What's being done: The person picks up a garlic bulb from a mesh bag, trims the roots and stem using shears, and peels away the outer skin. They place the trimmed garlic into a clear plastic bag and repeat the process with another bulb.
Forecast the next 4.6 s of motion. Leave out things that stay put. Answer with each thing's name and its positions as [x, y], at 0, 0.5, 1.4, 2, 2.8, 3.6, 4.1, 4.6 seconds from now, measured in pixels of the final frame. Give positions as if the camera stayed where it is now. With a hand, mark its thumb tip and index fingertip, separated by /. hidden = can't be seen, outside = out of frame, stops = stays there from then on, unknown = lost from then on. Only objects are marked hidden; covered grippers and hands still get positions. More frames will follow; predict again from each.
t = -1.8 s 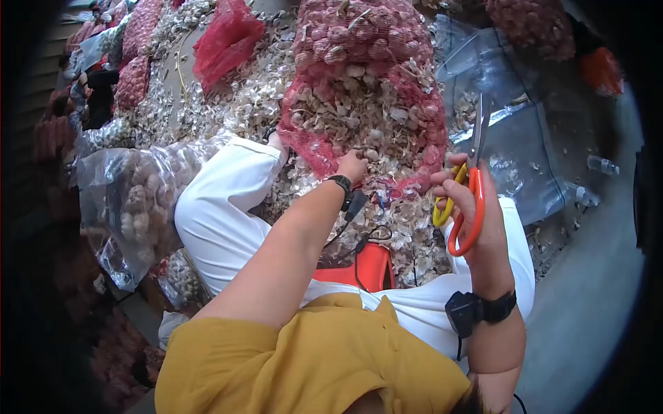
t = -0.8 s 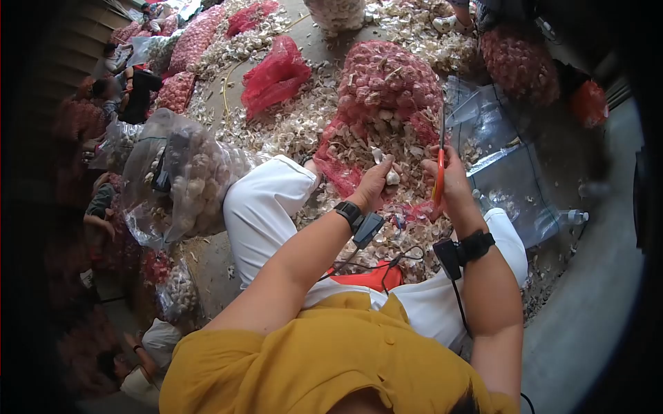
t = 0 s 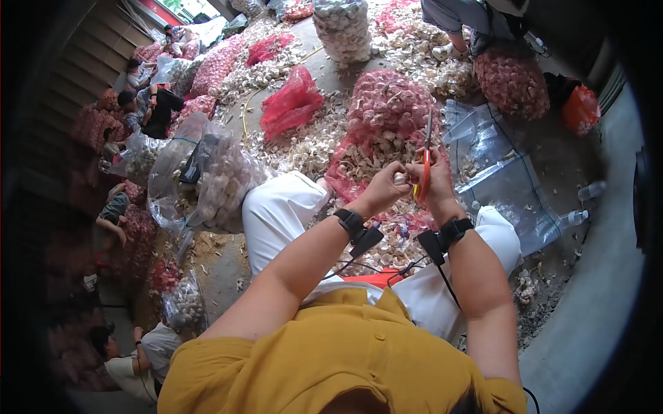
shears with orange and yellow handles: [426, 157] [440, 152] [420, 160] [421, 165] [422, 167] [423, 165] [427, 163] [421, 163]
white garlic bulb: [400, 178] [413, 165] [401, 164] [406, 168] [405, 173] stops
left hand: [410, 185]/[407, 176] [410, 157]/[416, 169] [396, 170]/[401, 164] [402, 167]/[406, 160] [394, 169]/[402, 174] [394, 163]/[402, 171] [399, 182]/[402, 171] [393, 167]/[395, 173]
right hand: [408, 164]/[417, 152] [424, 149]/[436, 141] [404, 172]/[411, 153] [405, 176]/[415, 155] [410, 182]/[416, 158] [410, 181]/[416, 158] [413, 177]/[419, 159] [410, 182]/[415, 159]

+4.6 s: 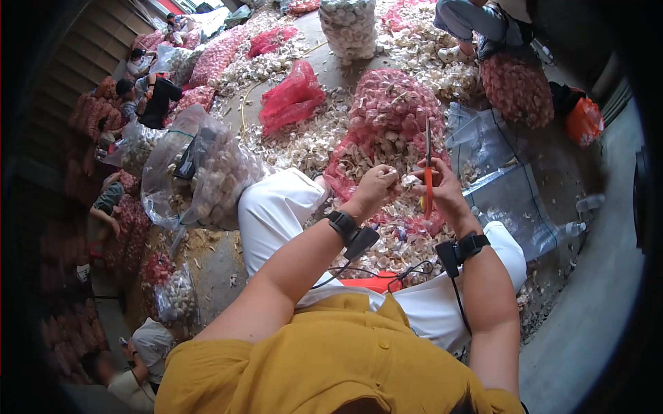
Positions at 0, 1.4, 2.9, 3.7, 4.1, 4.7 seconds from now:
left hand: [397, 171]/[399, 178] [405, 173]/[415, 179] [407, 177]/[406, 169] [409, 173]/[408, 177] [398, 166]/[397, 169] [406, 180]/[406, 176]

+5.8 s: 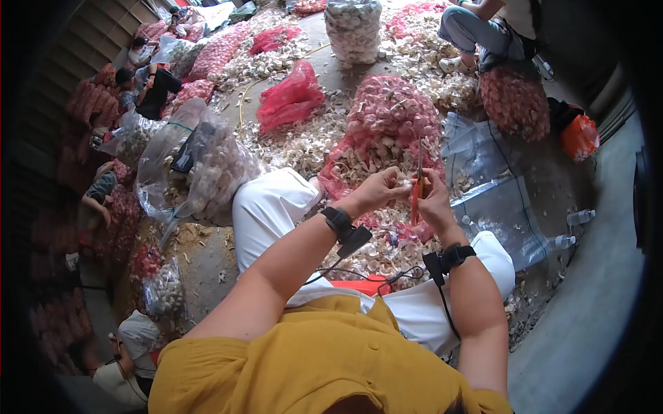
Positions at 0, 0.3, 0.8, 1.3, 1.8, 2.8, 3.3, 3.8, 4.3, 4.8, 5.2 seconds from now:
left hand: [409, 188]/[406, 185] [406, 182]/[402, 187] [394, 177]/[399, 178] [393, 173]/[395, 178] [407, 182]/[411, 177] [396, 175]/[399, 178] [395, 180]/[396, 180] [404, 182]/[408, 170] [403, 187]/[402, 171] [400, 175]/[406, 172] [414, 187]/[416, 176]
right hand: [405, 194]/[414, 177] [401, 198]/[411, 179] [407, 194]/[416, 172] [403, 196]/[413, 174] [405, 192]/[415, 175] [405, 194]/[412, 178] [400, 199]/[409, 179] [407, 189]/[415, 175] [412, 185]/[423, 172] [403, 191]/[418, 175] [413, 183]/[425, 174]

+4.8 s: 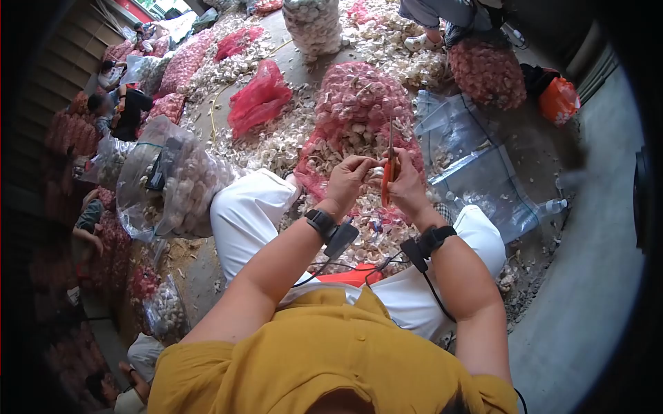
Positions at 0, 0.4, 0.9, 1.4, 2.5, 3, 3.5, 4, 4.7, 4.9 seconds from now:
left hand: [369, 161]/[375, 157] [383, 171]/[386, 160] [379, 173]/[383, 162] [375, 160]/[374, 164] [377, 165]/[381, 159] [373, 157]/[380, 156] [368, 151]/[373, 153] [374, 158]/[374, 156] stops
right hand: [372, 176]/[387, 158] [382, 167]/[394, 156] [385, 168]/[395, 155] [378, 175]/[388, 157] [387, 156]/[379, 163] [387, 155]/[383, 162] [381, 163]/[383, 157] stops

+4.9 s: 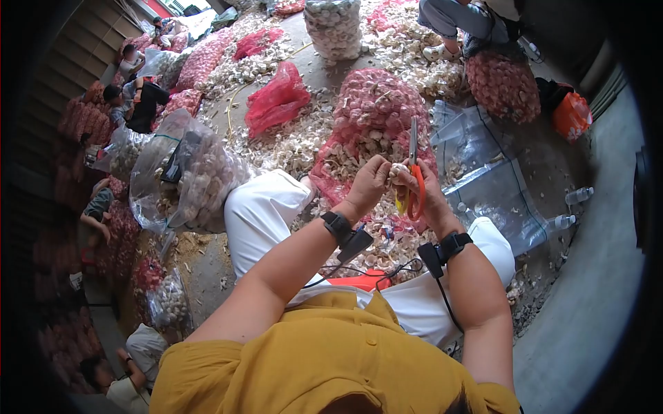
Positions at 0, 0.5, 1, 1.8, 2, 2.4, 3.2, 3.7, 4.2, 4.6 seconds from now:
shears with orange and yellow handles: [412, 170] [406, 175] [406, 176] [423, 164] [418, 169] [427, 160] [401, 179] [396, 182] [399, 177] [409, 174]
white garlic bulb: [398, 171] [397, 176] [393, 177] [386, 165] [390, 170] [373, 153] [372, 148] [366, 148] [377, 156] [377, 155]
left hand: [392, 164]/[393, 173] [391, 167]/[389, 173] [381, 163]/[390, 173] [387, 173]/[387, 161] [394, 179]/[396, 165] [380, 158]/[383, 154] [381, 158]/[378, 143] [372, 155]/[364, 141] [384, 168]/[376, 150] [382, 166]/[376, 147]
right hand: [402, 170]/[403, 166] [391, 186]/[398, 172] [389, 185]/[397, 168] [404, 168]/[416, 155] [403, 175]/[411, 161] [411, 166]/[418, 154] [393, 186]/[402, 169] [388, 191]/[397, 176] [398, 185]/[403, 169] [399, 176]/[402, 173]

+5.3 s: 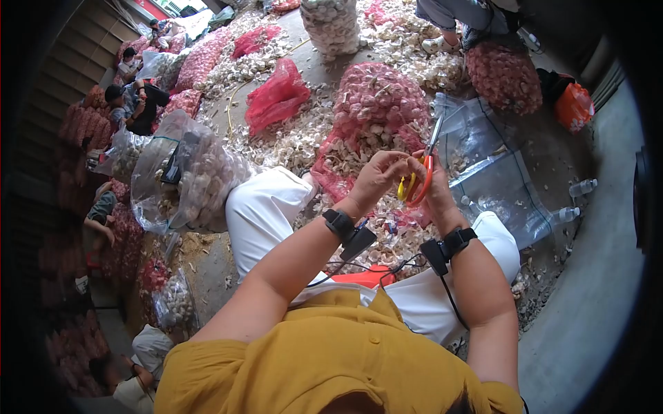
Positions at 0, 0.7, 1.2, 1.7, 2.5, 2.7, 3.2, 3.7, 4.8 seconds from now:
shears with orange and yellow handles: [425, 161] [428, 160] [404, 171] [401, 174] [417, 163] [410, 162] [415, 157] [413, 161] [419, 159]
white garlic bulb: [408, 166] [405, 165] [372, 146] [376, 153] [382, 162] [393, 170] [389, 162] [392, 168] [396, 164]
left hand: [405, 163]/[406, 158] [412, 175]/[411, 159] [380, 155]/[376, 136] [381, 161]/[379, 152] [386, 173]/[385, 150] [396, 182]/[392, 163] [392, 163]/[389, 159] [385, 156]/[385, 164] [383, 161]/[387, 167]
right hand: [413, 160]/[416, 153] [418, 155]/[417, 153] [397, 181]/[405, 157] [400, 183]/[401, 165] [399, 168]/[406, 159] [391, 177]/[406, 155] [397, 170]/[408, 150] [396, 176]/[403, 154] [402, 171]/[412, 152]

